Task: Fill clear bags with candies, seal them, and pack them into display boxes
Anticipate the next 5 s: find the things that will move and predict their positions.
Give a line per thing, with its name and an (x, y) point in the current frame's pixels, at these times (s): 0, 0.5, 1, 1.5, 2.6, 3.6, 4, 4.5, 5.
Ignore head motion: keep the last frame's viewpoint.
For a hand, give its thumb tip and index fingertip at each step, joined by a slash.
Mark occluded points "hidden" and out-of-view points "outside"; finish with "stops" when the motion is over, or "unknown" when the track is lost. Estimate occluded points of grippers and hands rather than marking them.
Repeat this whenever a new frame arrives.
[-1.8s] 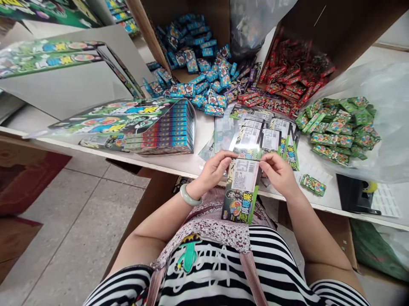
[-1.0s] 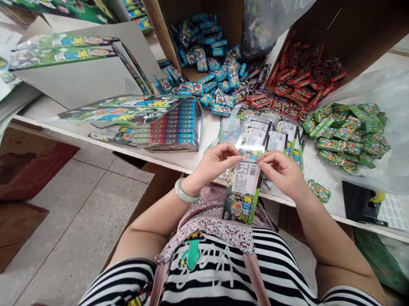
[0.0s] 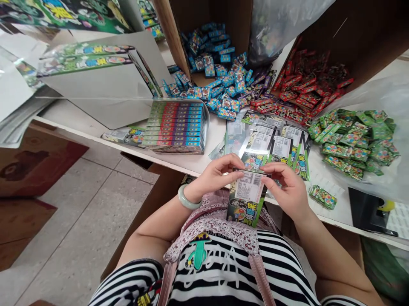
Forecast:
clear bag with printed card: (247, 198) (251, 192) (254, 191) (255, 191) (254, 192) (249, 158) (251, 142) (258, 151) (252, 150)
green candy pack: hidden hidden hidden hidden hidden (347, 139) (348, 136) (300, 146) (281, 157)
left hand: (245, 175)/(243, 172) (248, 167)/(243, 164) (250, 164)/(249, 159) (254, 165)/(249, 159) (263, 167)/(255, 164) (238, 134)/(234, 129) (241, 148)/(229, 134) (249, 168)/(255, 138) (250, 168)/(255, 135)
right hand: (262, 176)/(261, 172) (291, 178)/(289, 166) (343, 188)/(340, 181) (337, 190)/(333, 189) (263, 161)/(267, 165) (357, 137)/(367, 134) (354, 137)/(353, 136) (305, 147)/(314, 150) (292, 172)/(275, 153)

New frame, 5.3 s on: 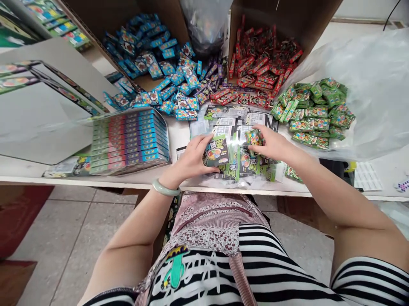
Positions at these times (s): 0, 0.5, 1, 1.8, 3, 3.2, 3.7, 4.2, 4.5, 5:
clear bag with printed card: (214, 151) (215, 156) (217, 157) (219, 158) (200, 146) (208, 146) (212, 153) (217, 163) (215, 153) (205, 147)
green candy pack: (254, 139) (254, 147) (245, 165) (237, 155) hidden hidden hidden hidden hidden hidden
red candy pack: hidden hidden hidden hidden (247, 95) (244, 135) (245, 134) (239, 160) (228, 144) hidden
left hand: (219, 171)/(215, 136) (218, 175)/(216, 139) (222, 177)/(220, 140) (221, 178)/(219, 143) (207, 161)/(196, 127) (213, 162)/(204, 129) (216, 169)/(210, 139) (219, 181)/(219, 147) (219, 170)/(213, 140) (212, 168)/(202, 133)
right hand: (248, 148)/(250, 130) (255, 159)/(246, 137) (246, 177)/(233, 157) (235, 163)/(232, 150) (243, 90)/(244, 83) (239, 123)/(244, 123) (244, 148)/(240, 128) (243, 166)/(229, 153) (228, 158)/(223, 134) (207, 98)/(211, 88)

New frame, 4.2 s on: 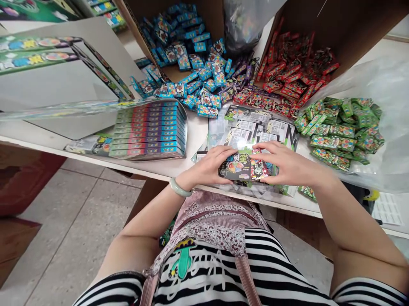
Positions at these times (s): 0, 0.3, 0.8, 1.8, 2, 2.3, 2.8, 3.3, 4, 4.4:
clear bag with printed card: (234, 166) (233, 155) (226, 148) (236, 153) (240, 157) (232, 151) (214, 152) (215, 151) (217, 153) (226, 159)
red candy pack: (258, 167) (251, 149) hidden hidden hidden hidden hidden hidden hidden hidden
purple candy pack: hidden hidden (230, 93) (258, 149) (259, 153) hidden hidden hidden hidden hidden
blue candy pack: hidden hidden (206, 111) (206, 111) (206, 111) (206, 111) (204, 112) (204, 104) (258, 145) (262, 150)
left hand: (232, 184)/(239, 150) (234, 173)/(234, 141) (229, 170)/(225, 133) (235, 169)/(236, 137) (238, 175)/(240, 142) (234, 170)/(230, 137) (220, 174)/(212, 134) (220, 173)/(214, 135) (224, 169)/(217, 136) (227, 178)/(226, 146)
right hand: (261, 175)/(249, 158) (248, 164)/(246, 138) (232, 96)/(236, 87) (261, 152)/(260, 133) (256, 157)/(252, 139) (246, 154)/(242, 159) (209, 106)/(208, 107) (207, 111)/(211, 114) (258, 160)/(257, 142) (264, 163)/(253, 141)

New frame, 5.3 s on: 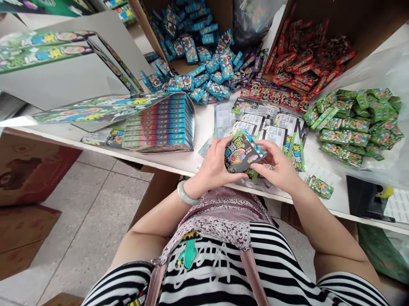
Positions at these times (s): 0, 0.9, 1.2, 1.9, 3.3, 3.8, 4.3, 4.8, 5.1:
clear bag with printed card: (240, 153) (231, 177) (235, 185) (238, 184) (226, 166) (195, 180) (228, 197) (232, 194) (234, 194)
blue candy pack: (255, 149) (233, 153) (234, 163) (242, 161) (198, 178) (166, 172) (228, 174) (235, 171) (237, 173)
left hand: (247, 176)/(234, 136) (229, 171)/(224, 145) (233, 182)/(231, 159) (234, 177)/(233, 155) (143, 179)/(144, 164) (179, 185)/(165, 157) (219, 183)/(221, 166) (221, 172)/(223, 168) (227, 169)/(226, 162)
right hand: (252, 166)/(253, 143) (241, 160)/(233, 152) (241, 171)/(235, 166) (248, 170)/(247, 157) (213, 175)/(214, 159) (207, 173)/(202, 162) (247, 179)/(250, 170) (253, 176)/(251, 169) (253, 171)/(255, 167)

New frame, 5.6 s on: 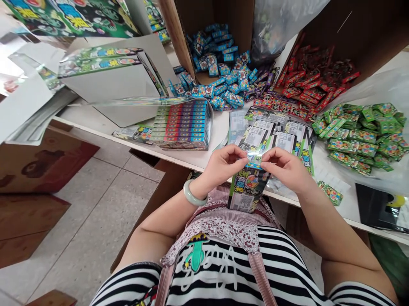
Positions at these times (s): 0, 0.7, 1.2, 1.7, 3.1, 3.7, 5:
clear bag with printed card: (248, 186) (240, 181) (246, 179) (245, 180) (246, 180) (246, 170) (165, 85)
left hand: (252, 161)/(246, 162) (240, 160)/(239, 159) (241, 157)/(239, 154) (240, 158)/(239, 154) (256, 162)/(246, 159) (229, 180)/(233, 169) (176, 118)/(177, 109)
right hand: (257, 163)/(262, 164) (291, 170)/(287, 161) (341, 180)/(338, 177) (340, 179)/(337, 176) (253, 155)/(257, 158) (257, 147)/(255, 160) (180, 88)/(175, 80)

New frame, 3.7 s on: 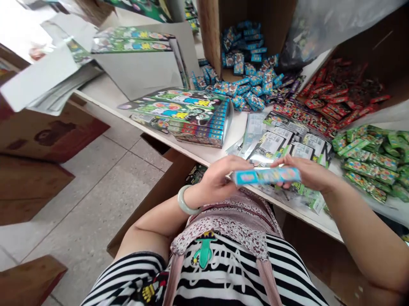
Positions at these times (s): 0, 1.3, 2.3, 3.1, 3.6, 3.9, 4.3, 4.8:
clear bag with printed card: (265, 177) (193, 76) (199, 89) (200, 97) hidden hidden hidden hidden
clear bag with printed card: hidden hidden hidden hidden (263, 151) (263, 151) (259, 146) (258, 136)
left hand: (249, 184)/(254, 173) (197, 111)/(199, 102) (197, 111)/(198, 106) (197, 111)/(198, 107) (230, 132)/(234, 122) (259, 162)/(253, 145) (257, 159)/(250, 142) (253, 148)/(251, 137)
right hand: (280, 155)/(273, 167) (207, 82)/(203, 73) (210, 89)/(204, 88) (198, 96)/(192, 94) (275, 135)/(273, 130) (265, 148)/(270, 131) (258, 149)/(267, 134) (265, 132)/(268, 129)

